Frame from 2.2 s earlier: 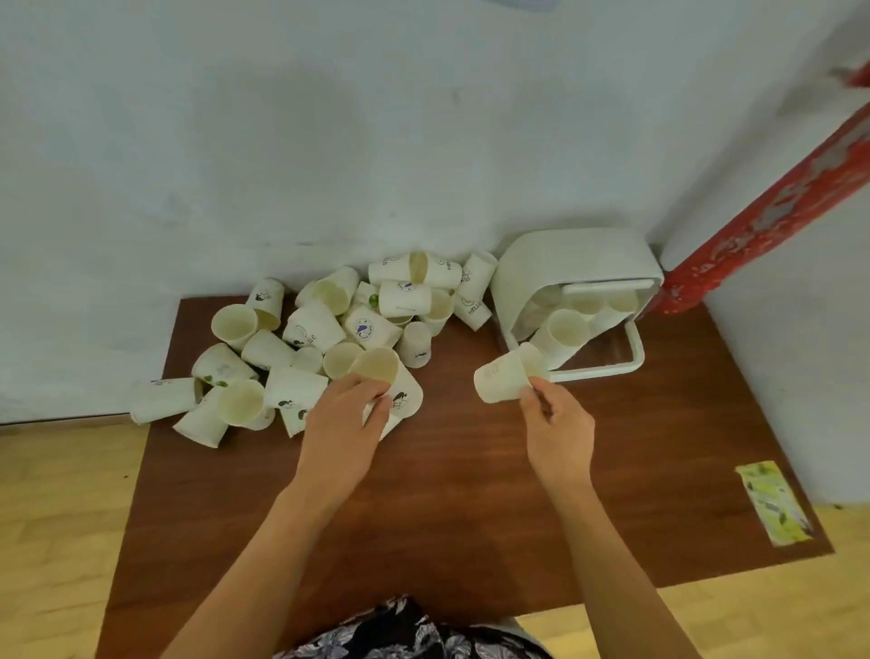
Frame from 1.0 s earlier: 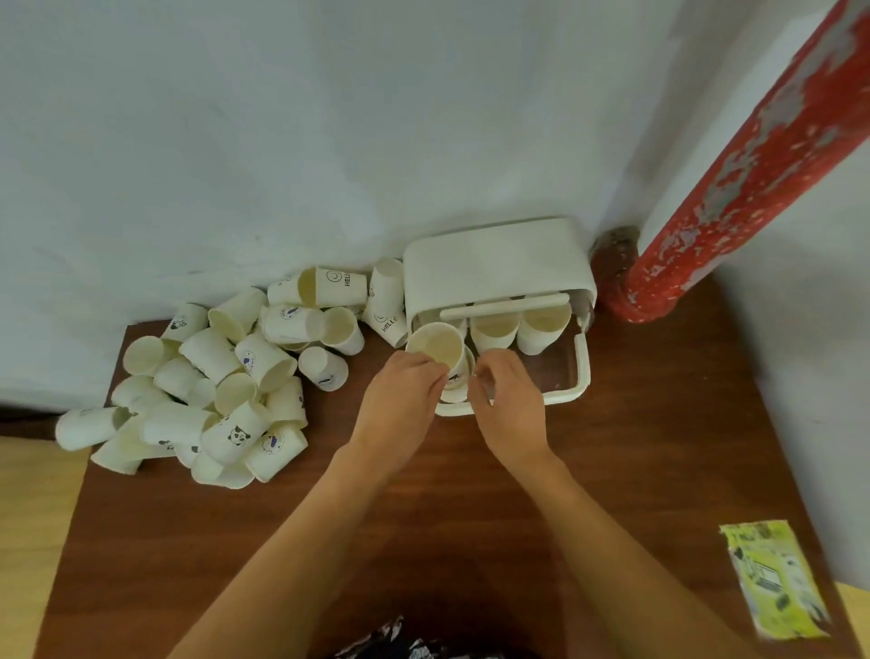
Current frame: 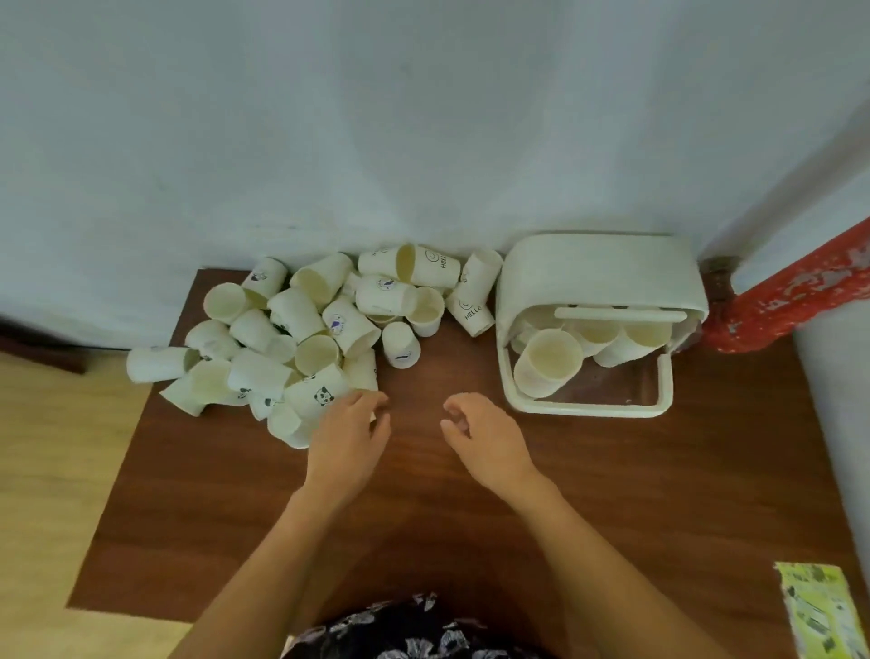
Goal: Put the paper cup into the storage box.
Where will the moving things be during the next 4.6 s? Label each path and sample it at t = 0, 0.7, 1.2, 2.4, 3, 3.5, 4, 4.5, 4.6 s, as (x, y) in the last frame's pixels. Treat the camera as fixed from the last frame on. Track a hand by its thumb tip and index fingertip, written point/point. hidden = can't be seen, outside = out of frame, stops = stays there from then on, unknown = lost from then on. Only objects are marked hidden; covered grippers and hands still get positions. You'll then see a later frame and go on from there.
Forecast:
paper cup with panda print: (317, 393) (304, 404) (346, 424) (563, 358) (655, 360) (649, 380) (634, 379) stops
white paper cup with small print: (258, 374) (258, 374) (285, 388) (456, 373) (582, 375) (599, 365) (587, 373) (586, 386) (586, 386)
paper cup with blue logo: (349, 419) (349, 419) (349, 419) (349, 419) (349, 419) (349, 419) (349, 419) (570, 488) (561, 484)
left hand: (385, 412)/(386, 395) (247, 387)/(216, 361) (260, 390)/(263, 379) (447, 389)/(444, 368) (586, 403)/(589, 388) (620, 391)/(615, 391) (606, 404)/(611, 392) (527, 436)/(533, 428) (498, 441)/(505, 433)
right hand: (445, 419)/(443, 405) (325, 436)/(303, 388) (362, 441)/(341, 397) (573, 399)/(575, 383) (651, 390)/(653, 377) (648, 410)/(643, 401) (638, 415)/(636, 397) (579, 485)/(588, 472) (571, 491)/(573, 473)

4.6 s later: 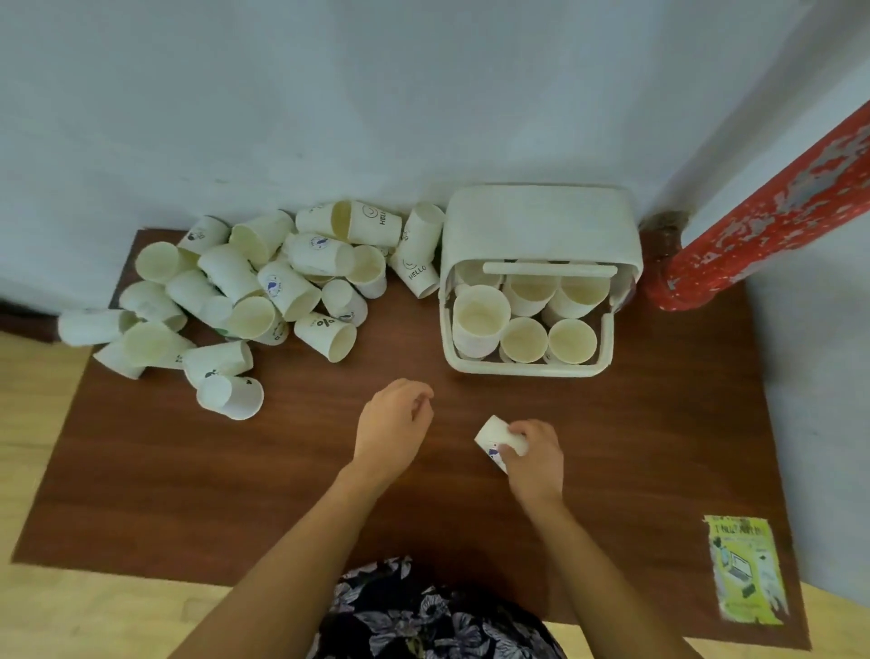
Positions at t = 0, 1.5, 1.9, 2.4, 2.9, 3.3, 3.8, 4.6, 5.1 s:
paper cup with blue logo: (500, 443) (361, 435) (374, 414) (430, 410) (550, 381) (596, 332) (572, 335) (578, 338) (578, 342)
white paper cup: (231, 395) (260, 433) (259, 387) (310, 385) (474, 383) (534, 334) (529, 331) (526, 336) (521, 343)
left hand: (424, 399)/(432, 392) (243, 424)/(252, 411) (238, 398)/(243, 393) (285, 402)/(295, 393) (468, 401)/(475, 392) (550, 361)/(548, 366) (544, 351)/(543, 360) (526, 362)/(529, 356) (311, 375)/(314, 367)
right hand: (504, 449)/(508, 431) (302, 451)/(284, 412) (319, 442)/(310, 399) (366, 437)/(367, 427) (544, 411)/(545, 395) (610, 363)/(601, 347) (592, 357)/(577, 345) (568, 362)/(558, 356) (392, 381)/(382, 377)

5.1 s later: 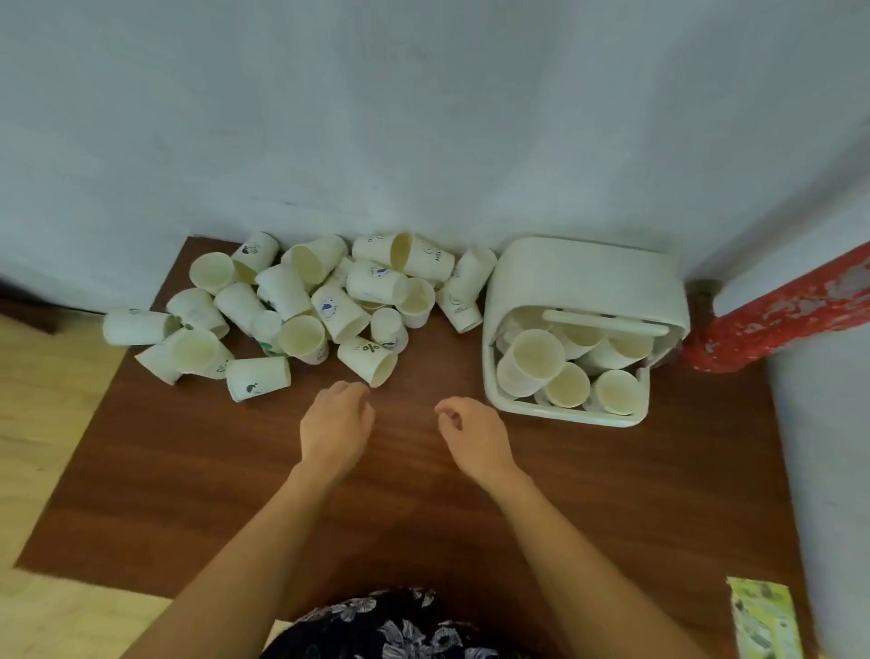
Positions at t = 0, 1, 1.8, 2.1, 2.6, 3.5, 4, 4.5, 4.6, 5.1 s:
paper cup with dark green print: (258, 378) (287, 430) (480, 426) (580, 410) (586, 375) (566, 392) stops
paper cup with percent sign: (367, 361) (381, 389) (545, 443) (630, 414) (636, 389) (622, 391) stops
white paper cup: (303, 338) (303, 338) (303, 338) (303, 338) (303, 338) (303, 338) (303, 338) (308, 334) (313, 338) (322, 371)
paper cup with blue logo: (340, 312) (340, 312) (340, 312) (340, 312) (340, 312) (340, 312) (340, 312) (340, 312) (340, 312) (386, 412)
left hand: (365, 400)/(366, 392) (274, 412)/(261, 388) (473, 434)/(477, 422) (581, 431)/(570, 449) (590, 399)/(591, 407) (519, 424)/(523, 421) (327, 369)/(327, 350) (304, 353)/(311, 351) (307, 356)/(314, 357) (319, 384)/(327, 381)
right hand: (444, 414)/(432, 409) (384, 405)/(392, 389) (559, 450)/(562, 430) (651, 429)/(648, 413) (642, 409)/(628, 411) (571, 442)/(558, 436) (417, 386)/(409, 372) (376, 344)/(381, 306) (372, 345)/(383, 311) (385, 413)/(399, 381)

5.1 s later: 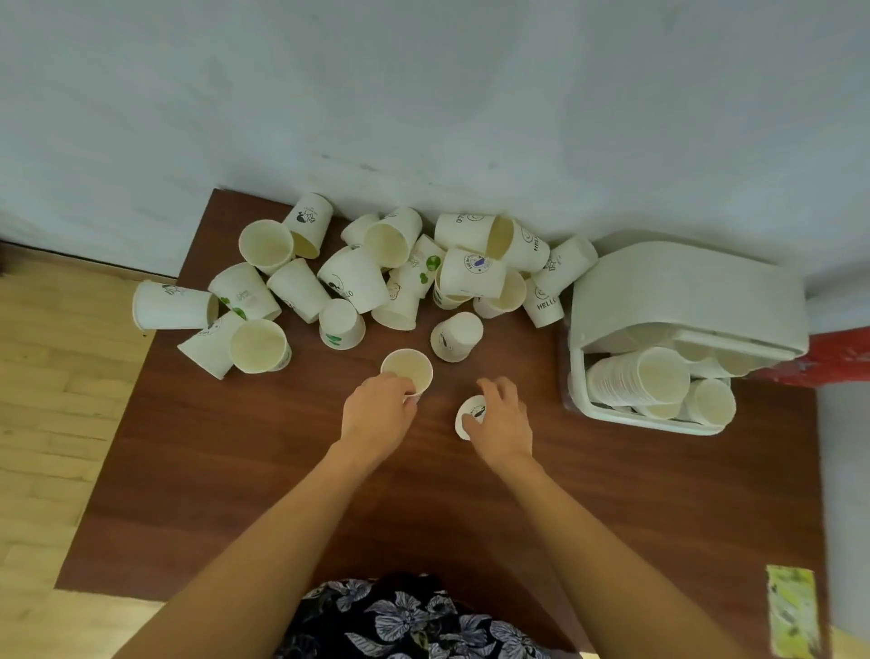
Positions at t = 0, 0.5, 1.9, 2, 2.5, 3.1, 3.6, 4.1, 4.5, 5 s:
white paper cup: (406, 372) (470, 408) (694, 393) (683, 392) (669, 394) (666, 400) stops
paper cup with blue logo: (472, 417) (505, 453) (763, 408) (749, 404) (715, 402) stops
paper cup with small round logo: (457, 336) (457, 336) (457, 336) (457, 336) (457, 336) (457, 336) (464, 343) (457, 353) (474, 383) (589, 457)
white paper cup: (502, 294) (502, 294) (502, 294) (502, 294) (502, 294) (502, 294) (502, 294) (509, 295) (526, 360) (653, 458)
left hand: (411, 391)/(413, 385) (473, 427)/(477, 420) (703, 417)/(688, 428) (693, 415)/(681, 423) (684, 414)/(671, 415) (541, 420)/(537, 421) (475, 362)/(475, 315) (461, 357)/(454, 329) (477, 398)/(461, 373) (591, 467)/(575, 433)
right hand: (470, 418)/(481, 382) (515, 431)/(530, 402) (772, 433)/(756, 428) (759, 430)/(740, 423) (728, 430)/(707, 420) (602, 453)/(585, 445) (520, 342)/(512, 328) (504, 308)/(502, 310) (544, 367)/(549, 379) (661, 480)/(658, 492)

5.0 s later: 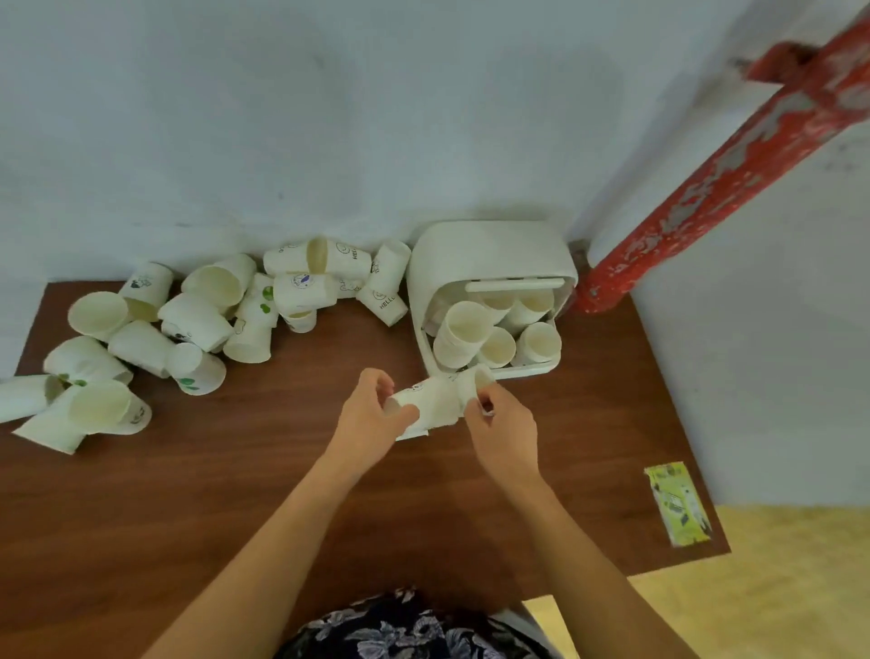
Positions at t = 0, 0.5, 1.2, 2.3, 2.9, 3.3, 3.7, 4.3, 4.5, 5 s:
paper cup with small round logo: (424, 405) (534, 420) (521, 321) (498, 349) stops
white paper cup: (470, 386) (551, 365) (574, 326) (542, 341) stops
paper cup with dark figure print: hidden (439, 449) (439, 449) (439, 449) (380, 538) (365, 464) (342, 404) (331, 413) (330, 414) (343, 401)
paper cup with green leaves: (196, 368) (196, 368) (196, 368) (196, 368) (196, 368) (196, 368) (196, 368) (201, 371) (226, 389) (294, 394)
left hand: (413, 406)/(396, 384) (556, 439)/(537, 372) (534, 337)/(528, 342) (476, 396)/(475, 395) (340, 479)/(344, 473) (287, 444)/(294, 442) (227, 389)/(212, 359) (207, 392)/(192, 362) (226, 399)/(199, 379) (286, 412)/(259, 394)
right hand: (476, 400)/(476, 411) (553, 385)/(550, 386) (583, 340)/(574, 347) (517, 399)/(505, 397) (410, 520)/(396, 514) (393, 460)/(380, 436) (375, 408)/(369, 392) (357, 422)/(351, 403) (357, 427)/(349, 404) (359, 421)/(358, 418)

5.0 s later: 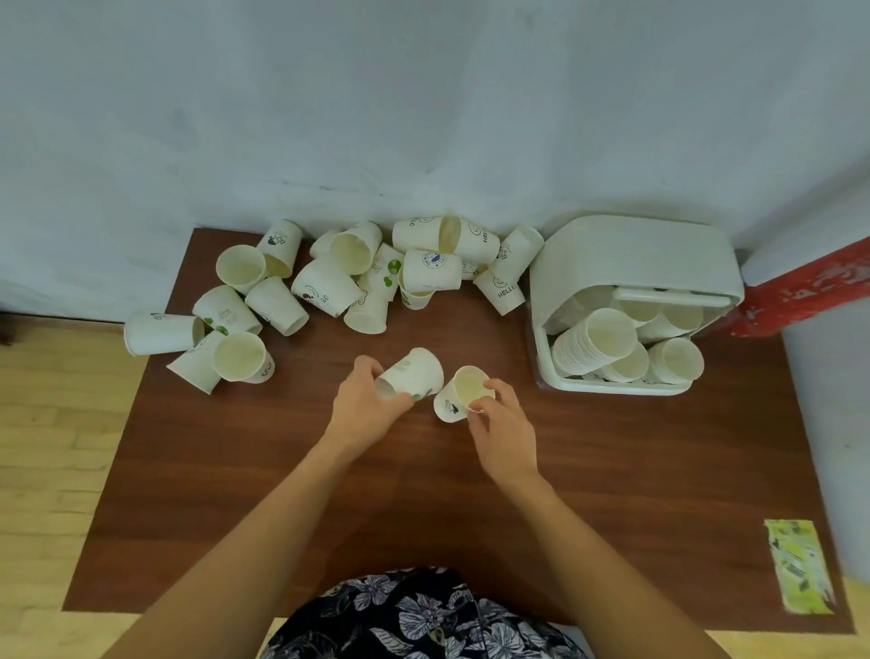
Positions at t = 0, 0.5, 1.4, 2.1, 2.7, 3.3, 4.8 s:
paper cup with dark figure print: (462, 393) (597, 394) (740, 355) (683, 357) stops
paper cup with green leaves: (412, 375) (546, 429) (665, 343) (627, 352) (632, 358) stops
paper cup with blue logo: (432, 270) (432, 270) (432, 270) (432, 270) (432, 270) (432, 268) (430, 405)
paper cup with HELLO print: (499, 289) (499, 289) (499, 289) (499, 289) (499, 289) (500, 288) (474, 419)
left hand: (410, 396)/(384, 372) (563, 456)/(560, 399) (686, 364)/(673, 374) (638, 370)/(630, 372) (544, 369)/(543, 376) (422, 277)/(406, 264) (417, 381)/(419, 384)
right hand: (472, 414)/(471, 411) (581, 420)/(577, 407) (738, 377)/(719, 370) (686, 379)/(670, 378) (608, 387)/(591, 381) (520, 288)/(519, 267) (483, 433)/(487, 387)

